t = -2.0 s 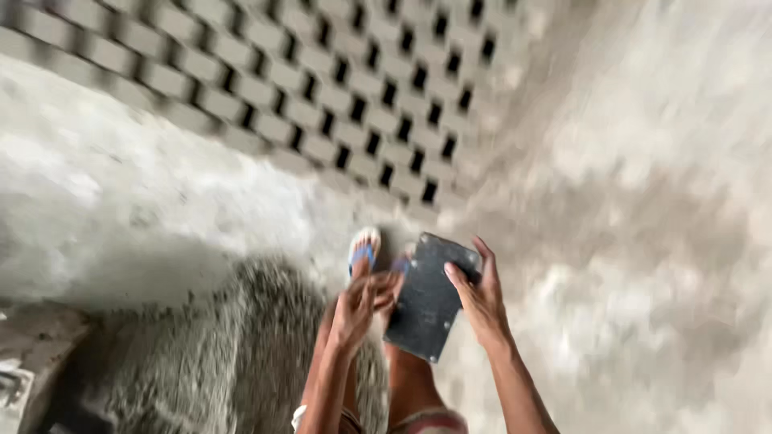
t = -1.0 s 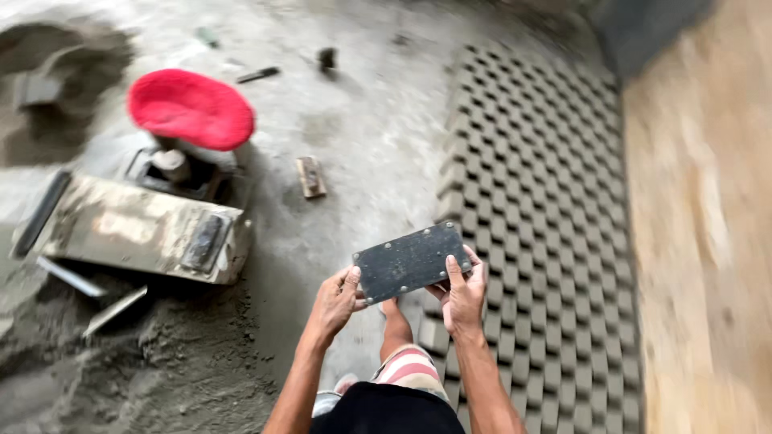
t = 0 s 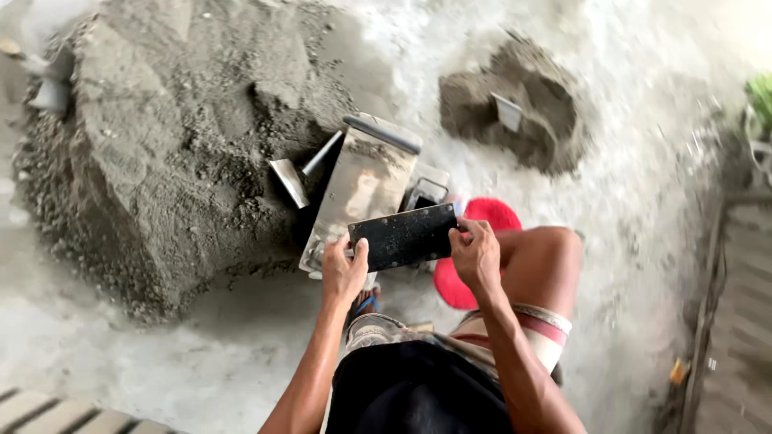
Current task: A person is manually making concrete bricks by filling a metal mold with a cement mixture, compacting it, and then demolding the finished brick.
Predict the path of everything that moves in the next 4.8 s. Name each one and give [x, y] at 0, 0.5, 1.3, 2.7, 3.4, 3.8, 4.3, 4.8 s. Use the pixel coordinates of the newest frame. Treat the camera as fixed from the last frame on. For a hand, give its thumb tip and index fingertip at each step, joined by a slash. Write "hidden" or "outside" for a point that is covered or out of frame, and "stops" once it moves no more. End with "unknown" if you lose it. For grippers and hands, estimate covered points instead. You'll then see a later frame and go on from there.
black rectangular base plate: [403, 237] [395, 177] [327, 169] [361, 194] stops
metal brick mold with handles: [423, 199] [423, 199] [423, 199] [423, 199] [427, 229] [404, 207] [362, 192] [363, 195]
left hand: [362, 240]/[348, 235] [387, 191]/[371, 205] [332, 177]/[312, 198] [391, 228]/[393, 230] [406, 263]/[405, 266] [367, 258]/[373, 255] [327, 237]/[337, 240] [307, 229]/[302, 234]
right hand: [452, 229]/[458, 218] [411, 155]/[405, 144] [340, 157]/[330, 141] [414, 188]/[403, 185] [434, 184]/[440, 187] [408, 151]/[403, 158] [367, 139]/[365, 142] [357, 133]/[352, 131]

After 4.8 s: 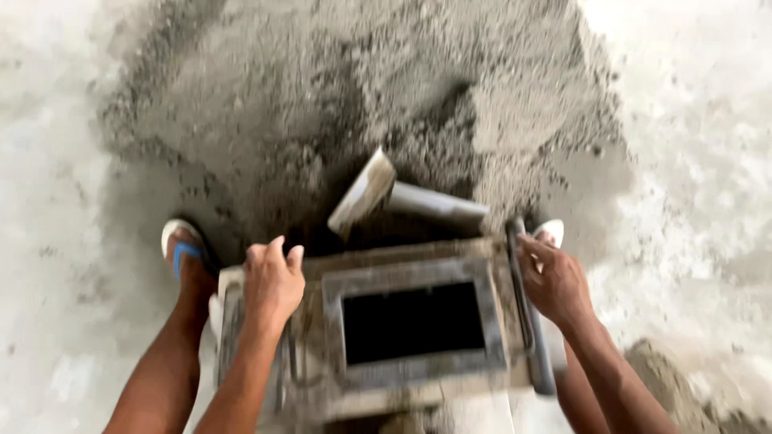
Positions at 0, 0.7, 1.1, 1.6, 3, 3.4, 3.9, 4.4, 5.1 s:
metal scraper blade: [362, 192] [240, 36] [290, 79] [351, 131] [331, 198] [366, 215] [333, 221] [285, 253] [355, 279]
metal scraper blade: [439, 205] [487, 16] [409, 33] [419, 123] [482, 188] [433, 248] [470, 259] [371, 225] [427, 278]
left hand: [304, 250]/[294, 247] [240, 45]/[233, 57] [312, 94]/[309, 101] [337, 162]/[336, 162] [331, 242]/[318, 217] [349, 237]/[345, 218] [338, 270]/[334, 246] [309, 286]/[295, 280] [366, 336]/[348, 311]
right hand: [516, 250]/[512, 240] [495, 25]/[504, 41] [417, 53]/[421, 66] [431, 156]/[435, 142] [474, 230]/[462, 208] [470, 279]/[469, 270] [493, 259]/[486, 271] [375, 224]/[377, 219] [464, 329]/[448, 281]

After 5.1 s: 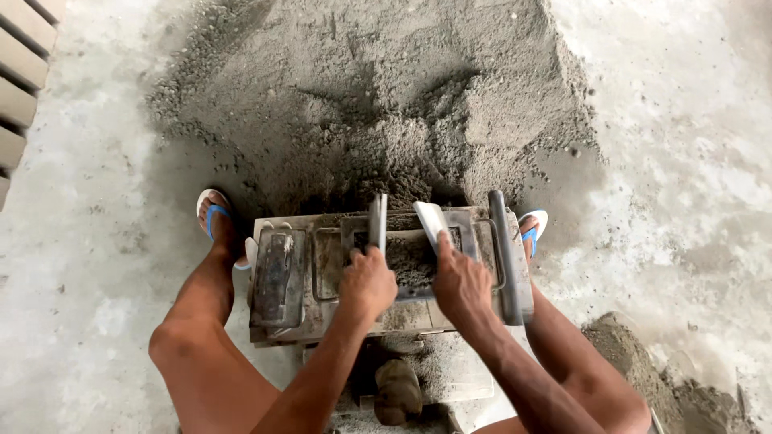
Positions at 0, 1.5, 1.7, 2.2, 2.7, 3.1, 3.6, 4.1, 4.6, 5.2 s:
metal scraper blade: [378, 227] [339, 152] [353, 191] [376, 225] [410, 202] [309, 226] [396, 162] [387, 167] stops
metal scraper blade: [433, 227] [389, 210] [398, 227] [447, 222] [451, 258] [524, 253] [436, 160] [443, 164] stops
wooden tamper block with handle: hidden hidden hidden hidden hidden hidden hidden outside outside [67, 246]
left hand: [384, 270]/[370, 254] [333, 166]/[328, 154] [351, 214]/[343, 198] [388, 269]/[370, 250] [371, 238]/[395, 209] [307, 248]/[300, 257] [390, 187]/[374, 178] [182, 239]/[185, 252] outside [168, 244]/[139, 225]
right hand: [460, 267]/[449, 233] [415, 208]/[405, 207] [432, 236]/[408, 231] [463, 270]/[457, 242] [481, 270]/[478, 271] [508, 261]/[508, 276] [447, 185]/[451, 151] [231, 196]/[239, 205] [176, 415]/[193, 411] [338, 219]/[323, 198]

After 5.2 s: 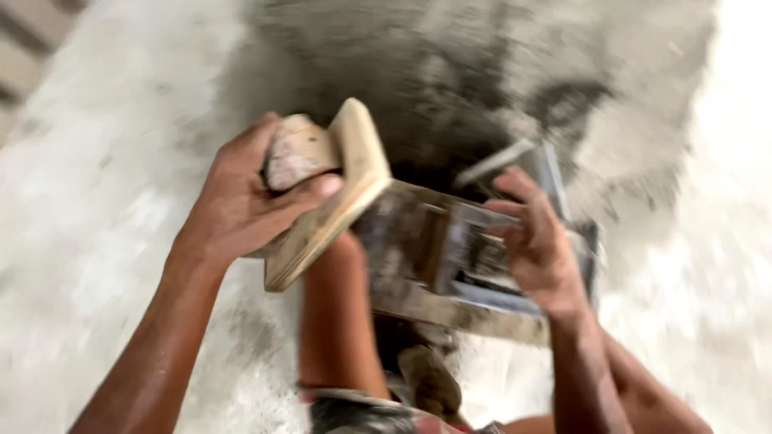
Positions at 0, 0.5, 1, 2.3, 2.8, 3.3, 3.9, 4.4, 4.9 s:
wooden tamper block with handle: [323, 187] [577, 266] [559, 268] [541, 265] [554, 266] [544, 260] [319, 233] [174, 390] [270, 381]
gray metal pipe: [591, 265] [570, 295] [642, 297] [585, 358] [604, 359] [587, 273] stops
left hand: [348, 195]/[318, 160] [573, 297]/[566, 256] [550, 298]/[551, 262] [473, 280]/[491, 223] [524, 294]/[535, 230] [536, 288]/[542, 253] [294, 262]/[281, 200] [235, 339]/[207, 323] [481, 300]/[468, 259]
right hand: [504, 222]/[502, 195] [568, 280]/[585, 276] [658, 277]/[641, 288] [585, 290]/[560, 323] [616, 308]/[580, 336] [581, 288]/[573, 259] [313, 272]/[306, 209] [228, 351]/[208, 316] [533, 248]/[551, 224]

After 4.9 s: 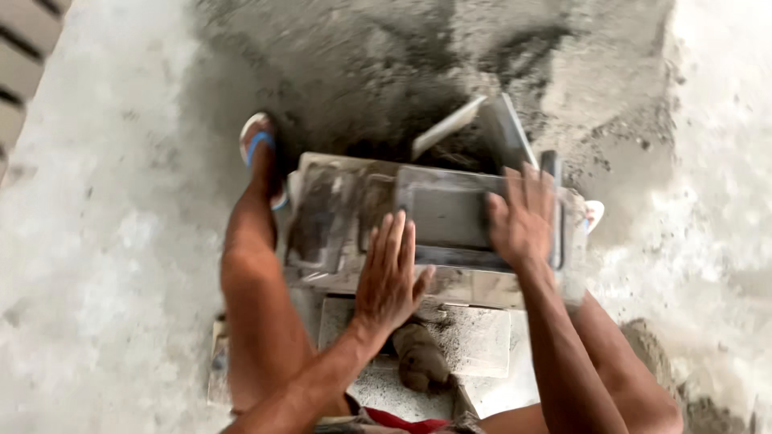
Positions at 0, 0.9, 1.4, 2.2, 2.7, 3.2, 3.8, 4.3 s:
wide metal scraper blade: hidden outside outside [688, 419] outside [649, 364] [590, 341] [532, 377]
left hand: [433, 260]/[414, 221] outside/[689, 420] outside/[709, 424] [716, 373]/[682, 360] [705, 355]/[673, 341] [696, 322]/[661, 310] [739, 373]/[704, 354] outside
right hand: [491, 202]/[507, 175] outside outside [671, 419]/[670, 414] outside/[629, 429] [632, 373]/[632, 350] [574, 345]/[565, 349] [531, 396]/[528, 394]

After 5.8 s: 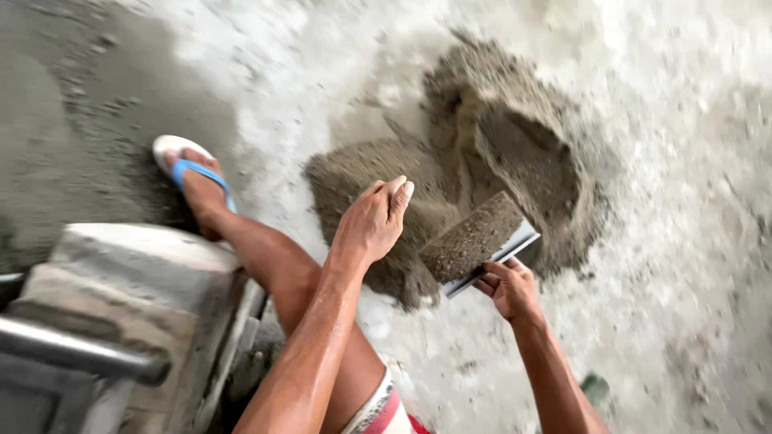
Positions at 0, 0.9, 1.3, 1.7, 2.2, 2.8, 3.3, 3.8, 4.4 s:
wide metal scraper blade: [480, 245] [37, 421] outside outside [45, 334] outside outside [25, 394] [3, 336]
left hand: [405, 184]/[402, 179] outside outside outside outside outside outside outside outside
right hand: [481, 264]/[490, 257] outside/[88, 398] outside outside [5, 327]/[35, 289] outside outside [6, 404]/[0, 342] [4, 346]/[31, 303]

